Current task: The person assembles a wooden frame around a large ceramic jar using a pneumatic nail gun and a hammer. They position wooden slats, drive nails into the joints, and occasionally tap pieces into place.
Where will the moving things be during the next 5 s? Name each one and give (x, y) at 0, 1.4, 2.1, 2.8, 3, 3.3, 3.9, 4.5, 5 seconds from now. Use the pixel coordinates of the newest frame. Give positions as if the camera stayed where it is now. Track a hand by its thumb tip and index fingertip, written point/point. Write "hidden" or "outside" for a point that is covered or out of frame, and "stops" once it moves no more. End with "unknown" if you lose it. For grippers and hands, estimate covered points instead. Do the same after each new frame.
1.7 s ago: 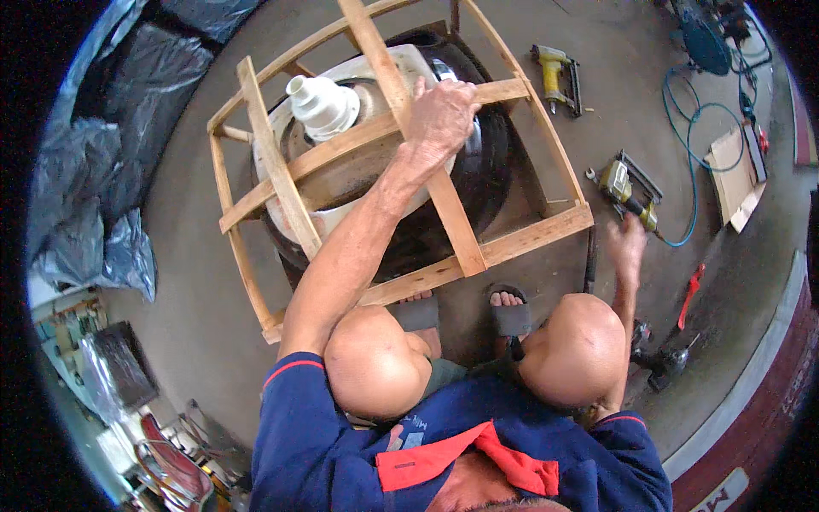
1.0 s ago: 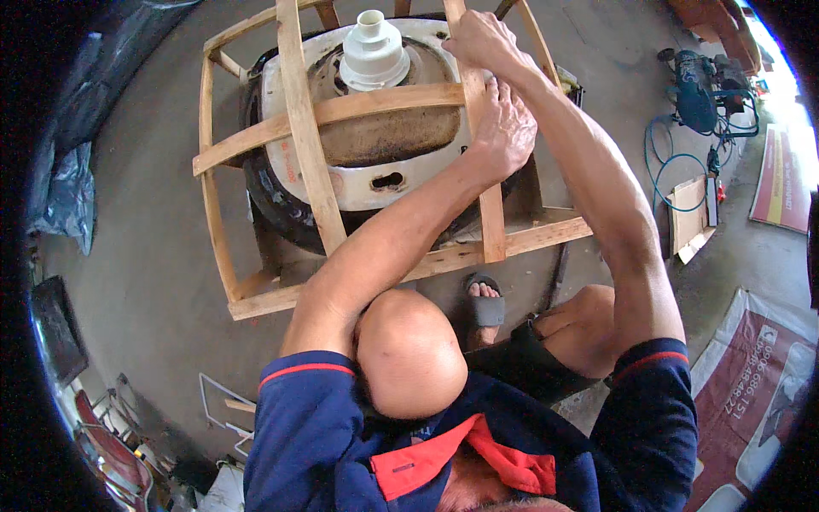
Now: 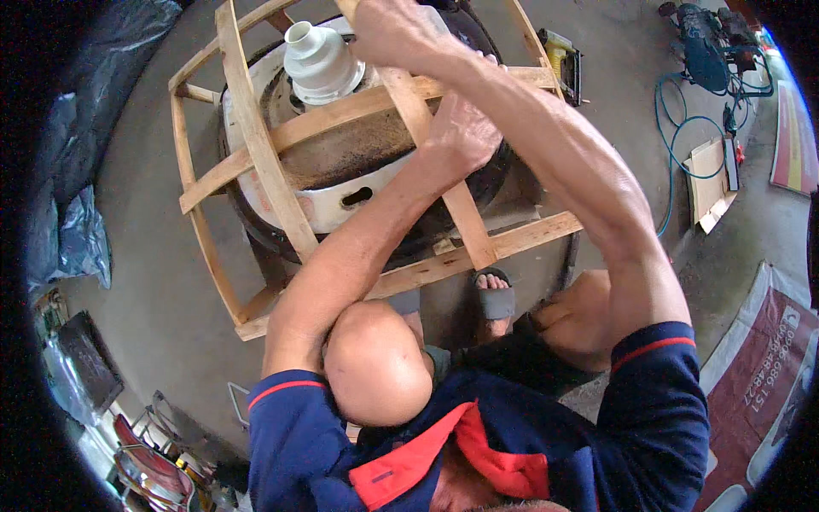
pneumatic nail gun with blue hose: (627, 182) (627, 182) (627, 182) (617, 172) (649, 121) hidden outside outside outside
reddish wooden cross slat: (416, 118) (438, 98) (432, 107) (437, 100) (436, 101) (438, 100) (448, 99) stops
left hand: (502, 115)/(505, 80) outside outside outside outside outside outside outside outside
right hand: (357, 39)/(373, 30) (401, 35)/(416, 27) (554, 75)/(566, 71) (618, 203)/(626, 192) (641, 143)/(651, 139) outside outside outside outside

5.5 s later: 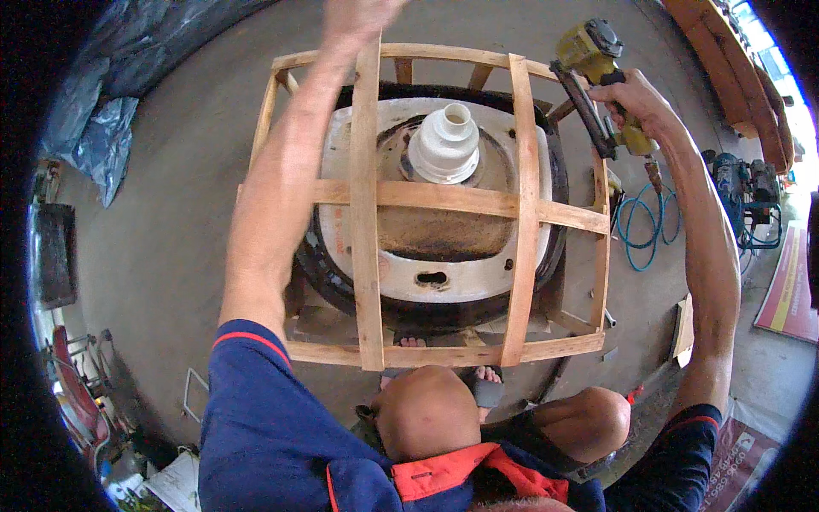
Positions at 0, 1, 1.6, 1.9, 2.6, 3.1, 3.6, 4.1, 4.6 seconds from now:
pneumatic nail gun with blue hose: (601, 83) (476, 72) (421, 33) (419, 26) (403, 33) (404, 32) (495, 69) (659, 309) (620, 336)
pale wooden cross slat: (363, 198) (341, 229) (356, 209) (362, 206) (361, 209) (365, 210) (363, 213) (362, 258) (362, 258)
left hand: (408, 16)/(380, 6) (366, 82)/(339, 64) (375, 90)/(329, 52) (378, 86)/(326, 52) (377, 88)/(325, 49) (378, 90)/(326, 43) (368, 79)/(319, 44) (258, 205)/(250, 181) (259, 208)/(248, 187)
right hand: (576, 86)/(590, 95) (458, 39)/(478, 44) (421, 35)/(440, 34) (405, 34)/(425, 34) (392, 43)/(408, 42) (398, 40)/(414, 38) (480, 56)/(512, 54) (675, 291)/(682, 286) (619, 330)/(627, 324)

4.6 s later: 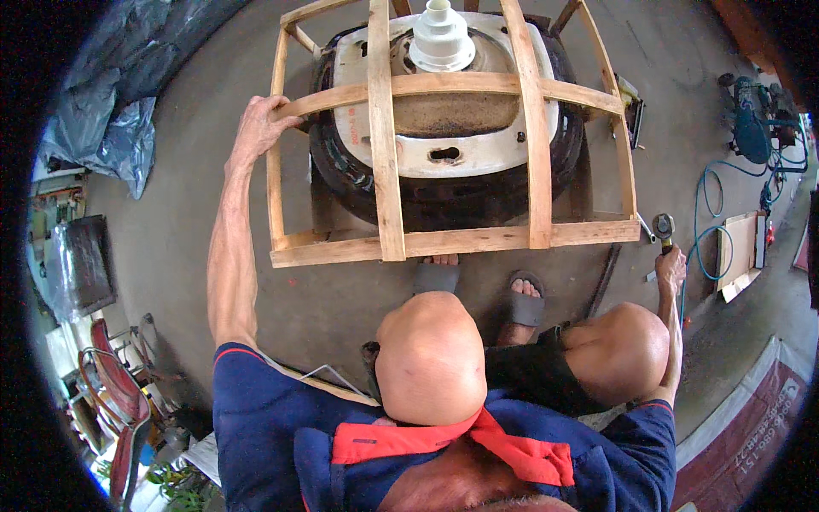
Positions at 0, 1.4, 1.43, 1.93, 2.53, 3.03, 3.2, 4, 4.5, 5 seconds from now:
pneumatic nail gun with blue hose: (665, 238) (681, 250) stops
spare wooden slat with rough end: hidden hidden hidden hidden hidden hidden hidden (301, 454) (301, 454) (376, 458)
left hand: (297, 119)/(287, 104) (274, 189)/(274, 187) (273, 196)/(272, 190) (218, 217)/(202, 220) (350, 340)/(346, 344) (453, 339)/(433, 325) (425, 347)/(401, 340) (320, 409)/(326, 414) (318, 414)/(321, 415) (406, 441)/(411, 446)
right hand: (667, 259)/(675, 253) (581, 302)/(594, 299) (581, 302)/(592, 299) (599, 292)/(611, 290) (631, 172)/(638, 159) (626, 168)/(633, 166) (624, 137)/(633, 130) (668, 95)/(667, 87) (578, 3)/outside outside

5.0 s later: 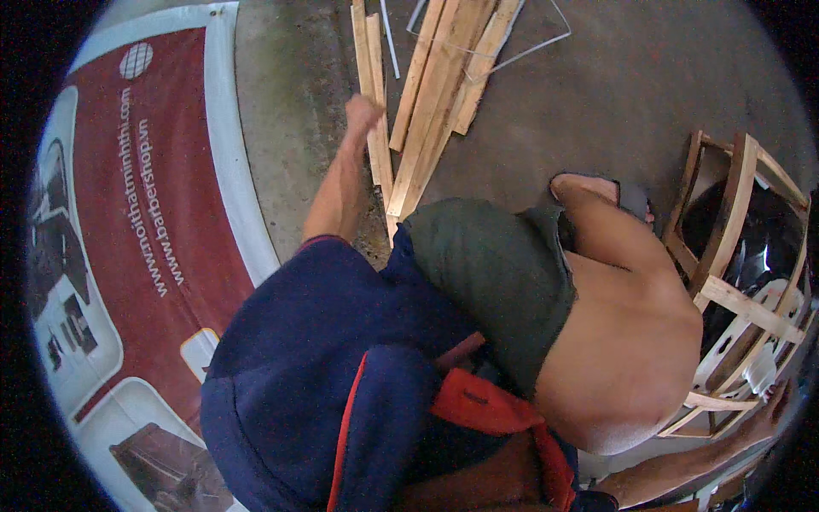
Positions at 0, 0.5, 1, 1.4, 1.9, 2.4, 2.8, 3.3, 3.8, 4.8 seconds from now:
claw hammer: (565, 386) (565, 386) (565, 386) (565, 386) (565, 386) (565, 386) (535, 344) (491, 371) (496, 350) (530, 367)
spare wooden slat with rough end: (365, 83) (345, 50) outside hidden hidden (649, 463) (564, 463) (589, 388) (588, 353) (582, 473)
left hand: (376, 109)/(367, 114) (382, 103)/(365, 100) (428, 50)/(434, 42) (681, 126)/(692, 123) (712, 308)/(720, 313) (632, 469)/(636, 456) (612, 370)/(616, 365) (625, 243)/(622, 229) (619, 221)/(615, 213) (626, 331)/(620, 321)

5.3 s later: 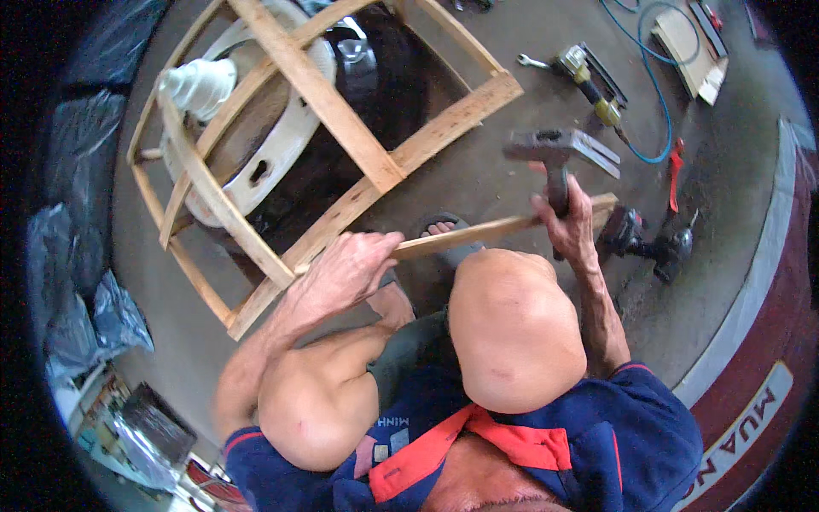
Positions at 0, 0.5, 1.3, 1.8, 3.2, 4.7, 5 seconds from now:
claw hammer: (559, 177) (622, 171) (570, 183) (585, 160) (566, 137) (594, 156) (594, 156)
spare wooden slat with rough end: (467, 234) (632, 50) (473, 181) (454, 193) (474, 177) (507, 68) (422, 29)
left hand: (387, 261)/(391, 245) (539, 201)/(536, 171) (419, 240)/(426, 207) (405, 236)/(413, 231) (397, 234)/(402, 230) (325, 2)/(329, 1) outside
right hand: (539, 199)/(545, 176) (606, 152)/(606, 149) (564, 167)/(564, 179) (580, 152)/(581, 167) (561, 148)/(572, 150) (606, 178)/(621, 151) (510, 134)/(527, 109)

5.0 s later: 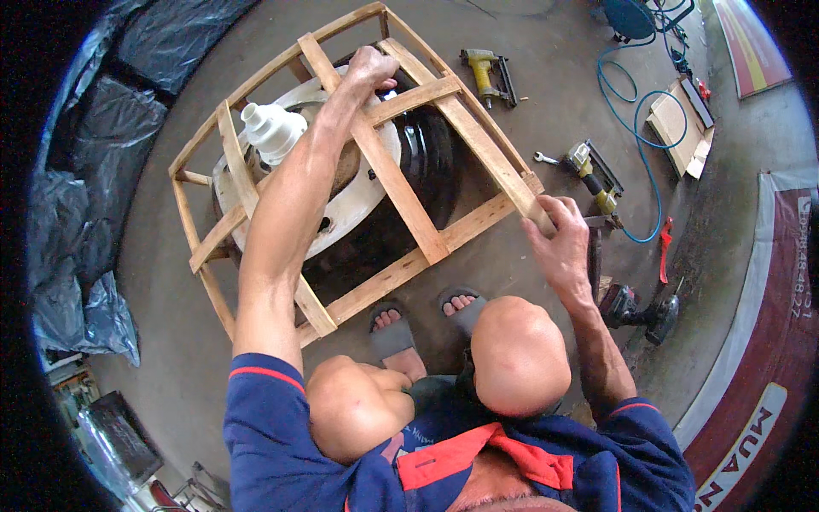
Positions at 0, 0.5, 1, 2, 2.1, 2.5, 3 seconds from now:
spare wooden slat with rough end: (467, 128) (460, 125) (451, 113) (463, 126) (470, 135) (486, 135) (464, 120)
left hand: (397, 63)/(391, 64) (416, 56)/(413, 56) (403, 46)/(397, 44) (426, 52)/(422, 52) (421, 55)/(415, 60) (421, 57)/(410, 62) (402, 48)/(401, 46)
right hand: (530, 224)/(544, 203) (531, 236)/(544, 209) (513, 210)/(525, 190) (535, 203)/(534, 190) (531, 215)/(526, 199) (546, 202)/(543, 200) (519, 215)/(530, 193)

